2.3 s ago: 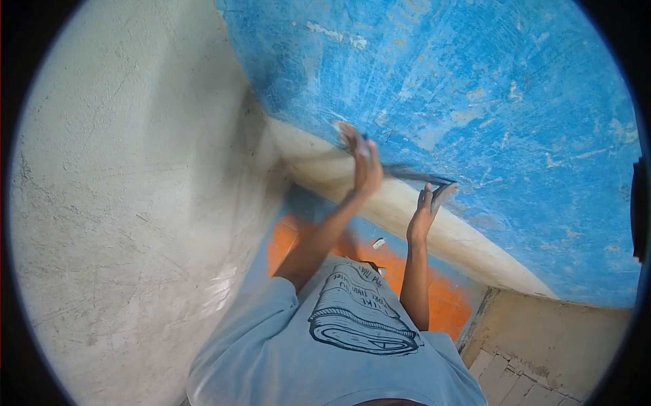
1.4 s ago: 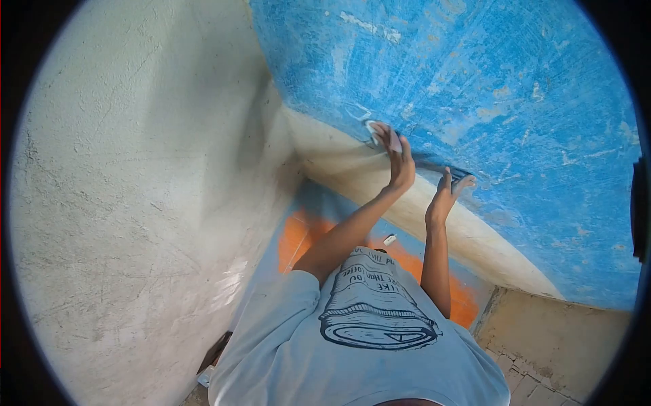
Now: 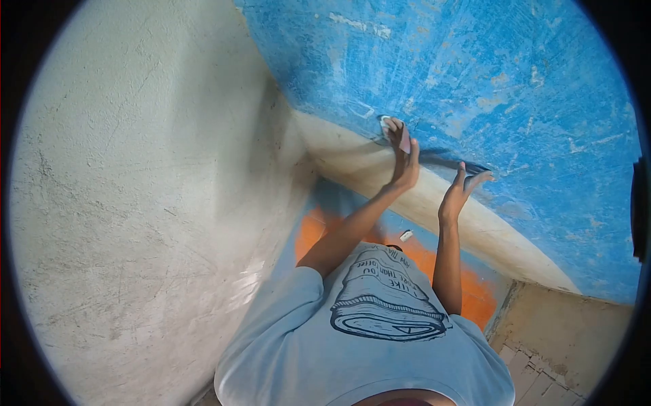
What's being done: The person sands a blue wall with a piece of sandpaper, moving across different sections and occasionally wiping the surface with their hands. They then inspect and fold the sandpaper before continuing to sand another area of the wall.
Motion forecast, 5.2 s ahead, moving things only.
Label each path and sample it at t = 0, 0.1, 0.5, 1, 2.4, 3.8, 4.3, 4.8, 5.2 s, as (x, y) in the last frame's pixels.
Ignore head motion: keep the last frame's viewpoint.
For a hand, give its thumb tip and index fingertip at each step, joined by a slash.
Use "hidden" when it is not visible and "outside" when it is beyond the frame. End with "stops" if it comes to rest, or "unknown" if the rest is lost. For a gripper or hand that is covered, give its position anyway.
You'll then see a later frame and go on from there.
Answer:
folded reddish sandpaper: (397, 133) (364, 114) (394, 131) (423, 143) (483, 175) (424, 140) (380, 121) (340, 108) (382, 124)
left hand: (416, 137)/(390, 116) (380, 118)/(355, 103) (416, 133)/(387, 113) (443, 152)/(417, 128) (499, 181)/(479, 164) (444, 144)/(417, 134) (400, 114)/(369, 106) (351, 102)/(335, 102) (403, 126)/(375, 109)
right hand: (463, 164)/(491, 171) (463, 168)/(491, 173) (464, 168)/(490, 172) (506, 191)/(519, 196) (549, 236)/(562, 233) (542, 232)/(556, 228) (516, 202)/(534, 196) (471, 170)/(498, 162) (464, 167)/(491, 162)

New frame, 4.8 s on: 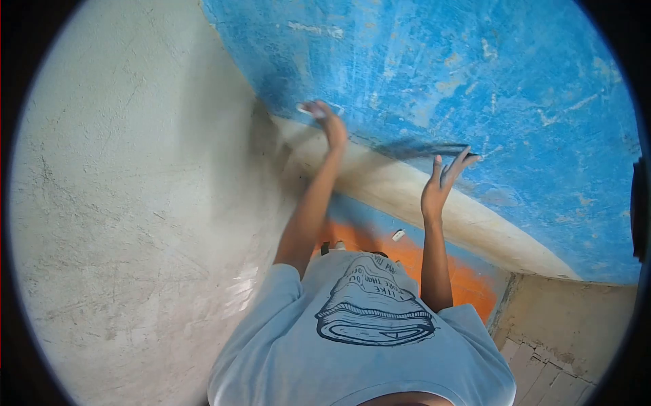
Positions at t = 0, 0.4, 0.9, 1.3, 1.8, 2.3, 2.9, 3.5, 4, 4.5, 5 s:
folded reddish sandpaper: (313, 111) (352, 122) (376, 125) (417, 143) (435, 156) (468, 178) (447, 160) (502, 202) (499, 205) (490, 194) (464, 174)
left hand: (322, 104)/(309, 105) (371, 121)/(346, 108) (399, 127)/(370, 107) (437, 148)/(407, 126) (458, 164)/(430, 141) (486, 181)/(464, 170) (471, 164)/(445, 153) (516, 202)/(494, 188) (515, 209)/(493, 193) (505, 203)/(491, 184) (484, 178)/(457, 159)
right hand: (440, 156)/(470, 147) (433, 154)/(463, 147) (470, 166)/(498, 164) (500, 183)/(520, 186) (533, 206)/(545, 204) (549, 220)/(561, 217) (556, 238)/(567, 228) (551, 234)/(561, 227) (548, 225)/(557, 220) (541, 212)/(547, 211) (525, 199)/(541, 192)

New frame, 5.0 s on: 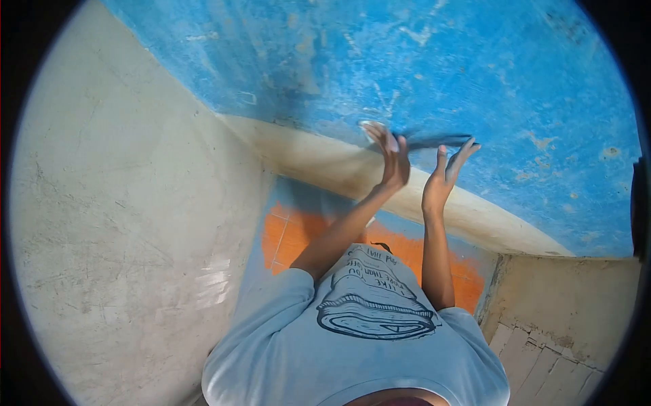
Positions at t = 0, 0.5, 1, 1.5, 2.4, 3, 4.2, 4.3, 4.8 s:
folded reddish sandpaper: (380, 136) (336, 130) (320, 125) (301, 111) (315, 119) (384, 225) (301, 242) (284, 238) (288, 207)
left hand: (402, 135)/(373, 122) (356, 129)/(332, 120) (336, 127)/(319, 115) (310, 99)/(288, 95) (331, 117)/(313, 108) (375, 225)/(375, 206) (287, 229)/(291, 214) (270, 225)/(272, 210) (268, 185)/(276, 178)
right hand: (444, 146)/(474, 139) (382, 130)/(419, 122) (372, 122)/(415, 117) (370, 122)/(412, 118) (424, 168)/(449, 165) (401, 235)/(405, 222) (309, 248)/(309, 238) (289, 247)/(291, 232) (286, 216)/(293, 202)

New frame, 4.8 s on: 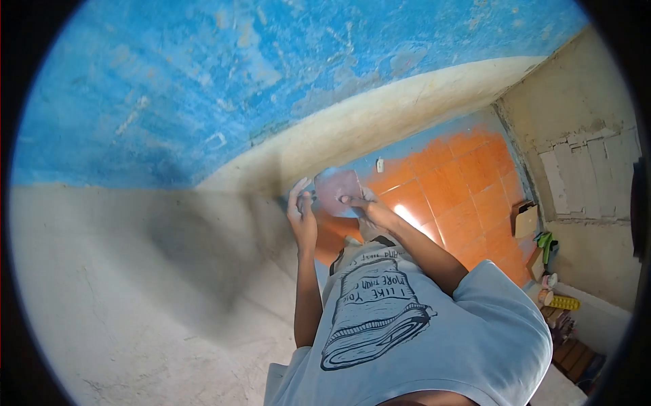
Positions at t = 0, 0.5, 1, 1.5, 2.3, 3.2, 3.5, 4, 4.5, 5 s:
folded reddish sandpaper: (338, 192) (385, 74) (358, 79) (391, 67) (400, 67) (372, 76) (397, 72) (359, 88) (376, 83) (393, 82)
left hand: (305, 190)/(304, 179) (289, 82)/(242, 96) (289, 79)/(241, 99) (297, 82)/(246, 103) (299, 90)/(249, 104) (303, 100)/(264, 109) (300, 102)/(263, 110) (302, 104)/(264, 109) stops
right hand: (344, 199)/(336, 185) (374, 72)/(391, 70) (362, 71)/(383, 69) (383, 61)/(401, 63) (395, 58)/(409, 62) (365, 71)/(381, 71) (391, 67)/(400, 71) (359, 82)/(374, 81) (371, 77)/(383, 78) (388, 75)/(392, 80)

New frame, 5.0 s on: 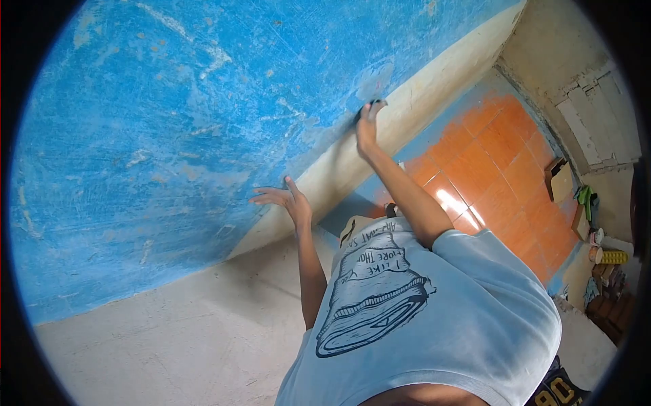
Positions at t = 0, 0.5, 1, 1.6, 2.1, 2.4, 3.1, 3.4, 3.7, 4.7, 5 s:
folded reddish sandpaper: (371, 109) (336, 128) (346, 110) (300, 143) (233, 215) (250, 192) (240, 218) (250, 203) (254, 195) (253, 277) (267, 284)
left hand: (288, 176)/(253, 191) (285, 176)/(255, 190) (284, 197)/(256, 195) (236, 235)/(211, 236) (227, 253)/(204, 252) (225, 255)/(203, 254) (226, 257)/(204, 254) (226, 257)/(204, 254) (225, 257)/(204, 254) (242, 276)/(245, 278) (253, 285)/(256, 277)
right hand: (361, 106)/(372, 104) (332, 129)/(347, 116) (334, 112)/(363, 94) (285, 148)/(315, 123) (230, 227)/(226, 198) (241, 198)/(249, 172) (247, 217)/(245, 192) (249, 217)/(241, 198) (244, 226)/(232, 207) (261, 278)/(257, 265) (265, 280)/(265, 272)

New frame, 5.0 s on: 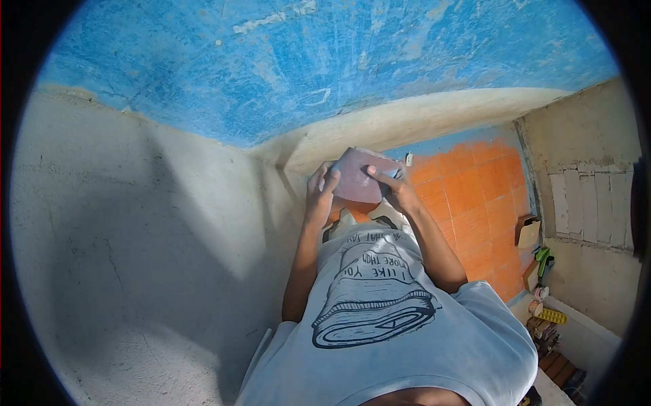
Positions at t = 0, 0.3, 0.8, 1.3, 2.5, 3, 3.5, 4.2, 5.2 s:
folded reddish sandpaper: (361, 176) (365, 179) (358, 179) (361, 179) (390, 82) (360, 85) (408, 83) (399, 79) (378, 88)
left hand: (341, 171)/(342, 164) (341, 171)/(341, 163) (343, 166)/(338, 153) (345, 166)/(339, 153) (291, 106)/(246, 100) (298, 113)/(253, 103) (301, 117)/(253, 105) unknown
right hand: (371, 167)/(363, 161) (373, 167)/(365, 161) (369, 170)/(363, 166) (370, 170)/(360, 161) (385, 72)/(410, 67) (334, 92)/(364, 65) (385, 72)/(410, 69) (382, 74)/(410, 65) (358, 92)/(384, 67)

